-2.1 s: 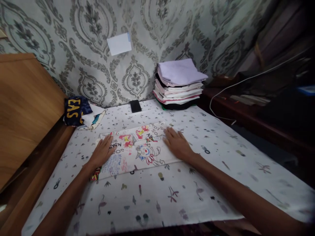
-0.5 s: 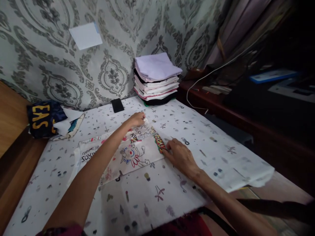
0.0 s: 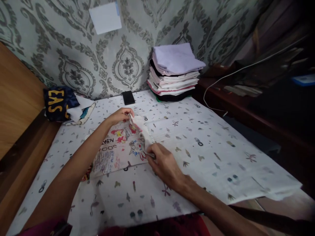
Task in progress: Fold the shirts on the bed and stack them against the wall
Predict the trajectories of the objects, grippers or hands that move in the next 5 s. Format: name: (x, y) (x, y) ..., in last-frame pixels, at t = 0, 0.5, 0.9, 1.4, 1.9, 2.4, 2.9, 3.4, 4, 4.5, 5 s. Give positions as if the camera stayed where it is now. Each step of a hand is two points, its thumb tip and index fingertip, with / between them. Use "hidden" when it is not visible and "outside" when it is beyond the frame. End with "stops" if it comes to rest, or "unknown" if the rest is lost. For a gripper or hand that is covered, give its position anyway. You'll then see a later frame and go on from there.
white shirt with colorful doodles: (123, 146) (121, 149) (121, 149) (121, 152) (122, 149) (121, 151) (122, 150) (120, 148) (101, 147) (99, 147) (99, 149)
left hand: (131, 119)/(133, 117) (127, 119)/(128, 120) (122, 123)/(124, 121) (125, 143)/(126, 144) (124, 134)/(126, 133) (140, 137)/(138, 125) (139, 142)/(139, 124) (134, 122)/(140, 118) (106, 117)/(105, 115) (88, 132)/(85, 130) (93, 135)/(98, 132)
right hand: (151, 154)/(149, 156) (137, 159)/(129, 159) (136, 165)/(129, 158) (139, 161)/(139, 165) (137, 162)/(135, 164) (149, 154)/(150, 153) (153, 157)/(156, 160) (139, 154)/(143, 152) (115, 163)/(116, 168) (88, 175)/(86, 176) (77, 183)/(76, 173)

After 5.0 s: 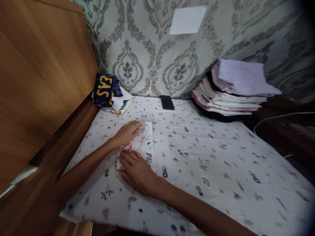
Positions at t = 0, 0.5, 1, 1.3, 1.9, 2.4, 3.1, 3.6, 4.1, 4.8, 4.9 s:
white shirt with colorful doodles: (140, 146) (140, 147) (139, 145) (139, 147) (140, 151) (138, 152) (136, 154) (137, 150) (137, 152) (198, 176) (202, 177)
left hand: (138, 130)/(142, 128) (141, 139)/(139, 130) (144, 143)/(137, 128) (144, 143)/(137, 129) (143, 143)/(137, 130) (142, 142)/(137, 130) (151, 142)/(155, 135) (152, 125)/(154, 119) (144, 130)/(140, 126) (168, 147)/(164, 138) (182, 152)/(180, 140)
right hand: (119, 173)/(118, 162) (150, 121)/(149, 125) (145, 126)/(155, 127) (150, 126)/(151, 126) (151, 186)/(147, 174) (151, 187)/(153, 180) (127, 185)/(126, 167) (127, 186)/(127, 166) (151, 163)/(155, 168) (209, 154)/(203, 146) (192, 157)/(185, 145)

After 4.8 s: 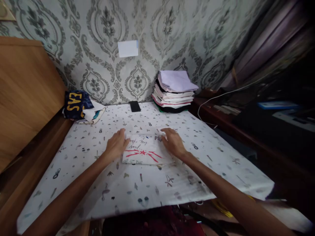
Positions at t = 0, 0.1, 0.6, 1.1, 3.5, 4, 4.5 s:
white shirt with colorful doodles: (144, 149) (144, 150) (147, 151) (148, 152) (177, 80) stops
navy shirt with yellow lettering: (76, 104) (76, 104) (76, 104) (76, 104) (76, 104) (79, 101) (125, 123)
left hand: (131, 139)/(129, 133) (140, 140)/(140, 132) (134, 140)/(131, 133) (139, 139)/(135, 137) unknown
right hand: (160, 137)/(157, 132) (150, 142)/(145, 135) (162, 143)/(165, 136) (168, 147)/(165, 143) (162, 112)/(159, 108) unknown

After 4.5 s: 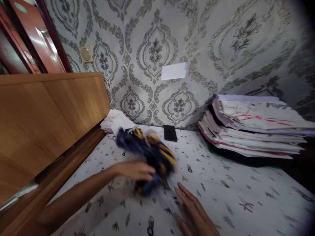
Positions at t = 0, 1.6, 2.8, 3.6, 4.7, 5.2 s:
navy shirt with yellow lettering: (150, 157) (169, 186) (156, 208) (158, 206) (154, 203) (155, 209)
left hand: (151, 179)/(146, 176) (122, 167)/(123, 163) (117, 161)/(111, 161) (119, 150)/(118, 148) (94, 211)/(90, 211) (105, 231)/(115, 216)
right hand: (180, 217)/(174, 192) (249, 167)/(246, 165) unknown

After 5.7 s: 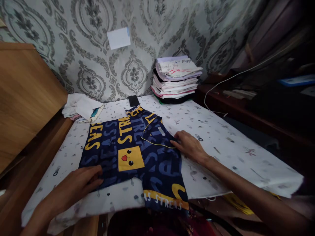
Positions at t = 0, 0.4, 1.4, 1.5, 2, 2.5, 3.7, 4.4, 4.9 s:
left hand: (102, 179)/(100, 180) (135, 145)/(138, 137) (111, 125)/(109, 121) (117, 131)/(115, 126) (105, 158)/(104, 145) (100, 136)/(101, 130) (94, 140)/(96, 139) (108, 137)/(108, 130) (100, 138)/(96, 131)
right hand: (171, 139)/(174, 140) (174, 137)/(172, 133) (147, 115)/(146, 113) (146, 119)/(144, 115) (165, 156)/(160, 141) (153, 115)/(150, 115) (162, 135)/(157, 136) (147, 123)/(145, 117) (152, 125)/(153, 117)

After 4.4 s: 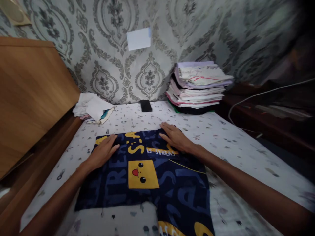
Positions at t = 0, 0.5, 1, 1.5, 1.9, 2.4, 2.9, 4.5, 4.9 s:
navy shirt with yellow lettering: (143, 164) (143, 164) (143, 164) (143, 164) (143, 164) (142, 164) (142, 165) (143, 163) (141, 155)
left hand: (117, 145)/(117, 137) (107, 144)/(103, 135) (101, 140)/(100, 134) (125, 160)/(122, 145) (109, 149)/(103, 147) (96, 139)/(96, 141) (102, 183)/(104, 179) (92, 179)/(94, 177) (93, 171)/(93, 165)
right hand: (161, 135)/(158, 127) (166, 136)/(167, 127) (185, 139)/(181, 132) (160, 145)/(156, 136) (154, 148)/(151, 139) (154, 147)/(151, 137) outside/(183, 207) (196, 203)/(184, 200) (172, 135)/(171, 135)

